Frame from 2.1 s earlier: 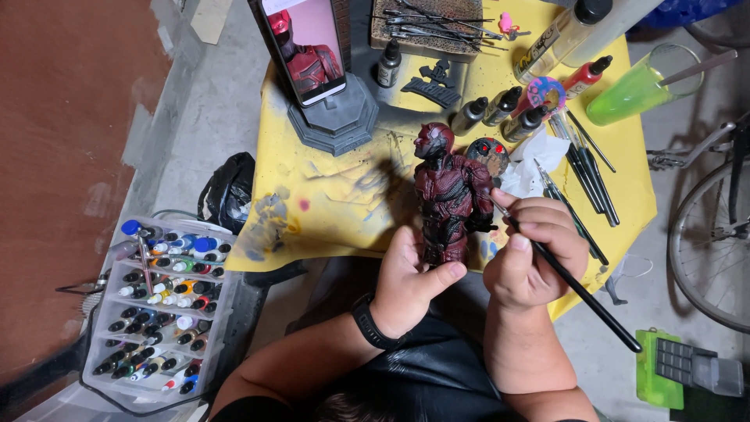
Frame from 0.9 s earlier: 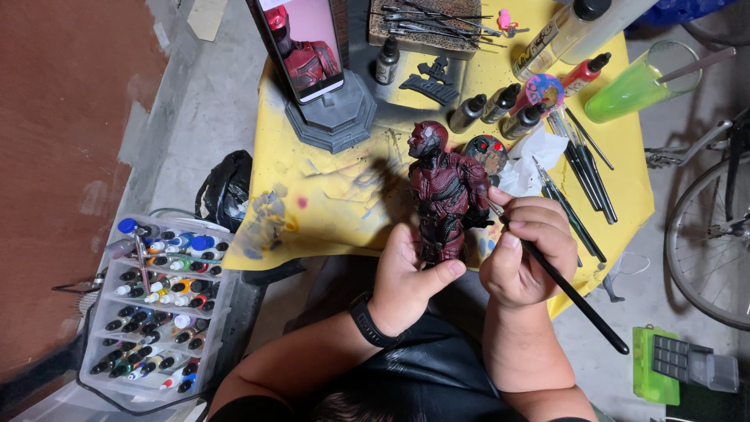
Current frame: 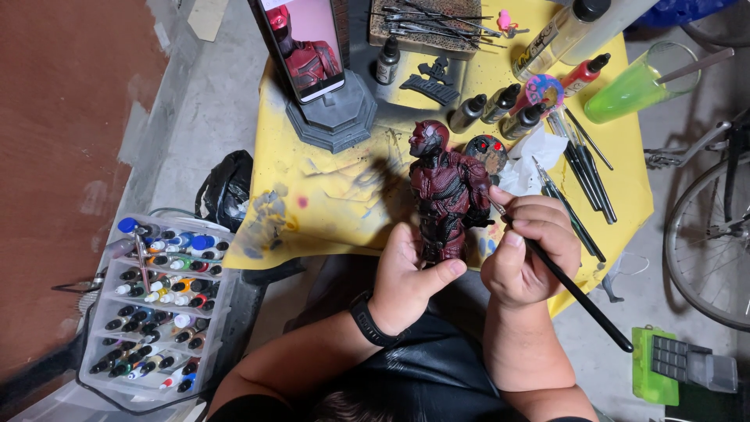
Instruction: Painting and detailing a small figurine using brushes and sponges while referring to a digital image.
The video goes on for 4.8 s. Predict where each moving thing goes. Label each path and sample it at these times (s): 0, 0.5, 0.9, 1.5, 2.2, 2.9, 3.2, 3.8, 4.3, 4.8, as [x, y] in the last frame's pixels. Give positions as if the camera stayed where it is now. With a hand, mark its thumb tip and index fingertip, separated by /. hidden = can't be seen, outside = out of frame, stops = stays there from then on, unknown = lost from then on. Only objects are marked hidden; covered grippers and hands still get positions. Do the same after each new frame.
red and black figurine: [444, 191] [444, 192] [443, 191] [442, 191] [442, 190] [392, 169] [393, 166] [397, 159] [413, 169] [421, 182]
long black paintbrush: [560, 277] [559, 276] [559, 276] [559, 275] [560, 274] [555, 193] [539, 188] [570, 211] [565, 238] [558, 269]
left hand: [468, 259]/[441, 229] [470, 260]/[442, 229] [467, 261]/[438, 230] [470, 258]/[444, 228] [470, 257]/[443, 228] [402, 232]/[369, 216] [400, 225]/[368, 209] [406, 221]/[375, 214] [407, 227]/[407, 209] [413, 238]/[417, 214]
right hand: [512, 231]/[520, 227] [511, 230]/[518, 226] [509, 229]/[516, 226] [511, 229]/[518, 226] [513, 228]/[519, 227] [520, 176]/[518, 170] [507, 175]/[503, 169] [527, 184]/[527, 184] [517, 215]/[522, 211] [504, 237]/[510, 233]

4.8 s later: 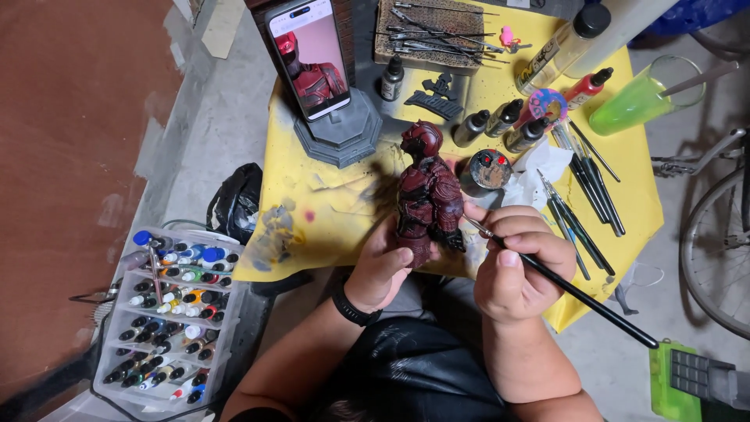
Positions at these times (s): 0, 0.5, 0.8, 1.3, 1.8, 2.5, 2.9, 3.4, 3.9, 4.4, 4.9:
right hand: [505, 249]/[511, 245] [504, 248]/[509, 244] [503, 246]/[508, 244] [502, 246]/[508, 243] [504, 245]/[509, 242] [505, 247]/[510, 244] [517, 239]/[522, 237] stops

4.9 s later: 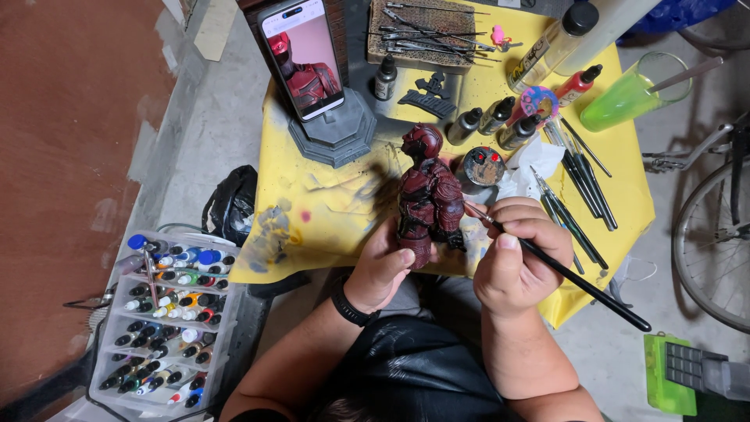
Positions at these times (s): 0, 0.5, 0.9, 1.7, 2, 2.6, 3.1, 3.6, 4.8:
red and black figurine: [425, 196] [426, 196] [425, 197] [402, 183] [403, 182] [403, 182] [404, 185] [423, 178] [494, 204]
long black paintbrush: [557, 266] [558, 267] [557, 267] [555, 209] [533, 200] [551, 206] [591, 233] [530, 243] [561, 218]
left hand: [418, 251]/[423, 228] [419, 252]/[423, 229] [417, 251]/[422, 229] [367, 226]/[397, 198] [358, 222]/[398, 194] [361, 222]/[403, 201] [391, 236]/[403, 199] [419, 234]/[394, 203] [435, 269]/[460, 235]
right hand: [509, 230]/[513, 230] [510, 232]/[514, 232] [509, 232]/[514, 232] [518, 192]/[514, 190] [500, 184]/[498, 181] [513, 188]/[510, 185] [552, 206]/[554, 201] [495, 203]/[519, 191] [502, 186]/[525, 166]

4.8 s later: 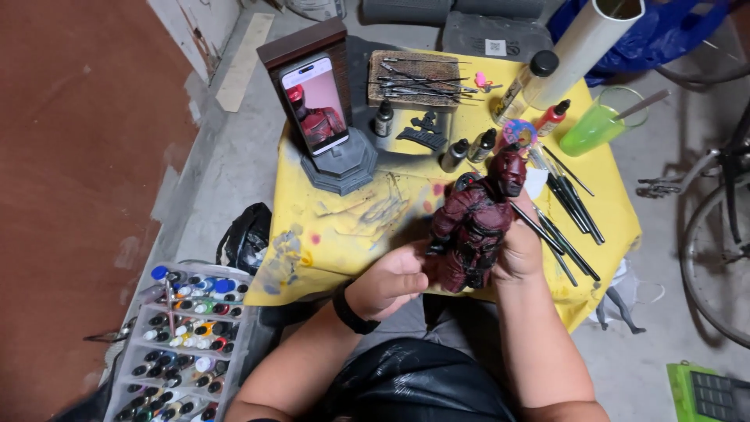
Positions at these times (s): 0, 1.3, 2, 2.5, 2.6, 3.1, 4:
red and black figurine: [478, 220] [431, 217] stops
long black paintbrush: [537, 230] [537, 289] [492, 295] [488, 291] stops
left hand: [430, 279]/[451, 250] [450, 269]/[458, 241] [457, 272]/[455, 269] [458, 273]/[454, 275] [457, 273]/[454, 276] [455, 273]/[457, 268] [451, 274]/[448, 272]
right hand: [483, 205]/[502, 187] [514, 272]/[525, 259] [455, 265]/[468, 264] [452, 259]/[462, 259] [452, 259]/[462, 258] [449, 258]/[460, 256] [452, 263]/[461, 260]

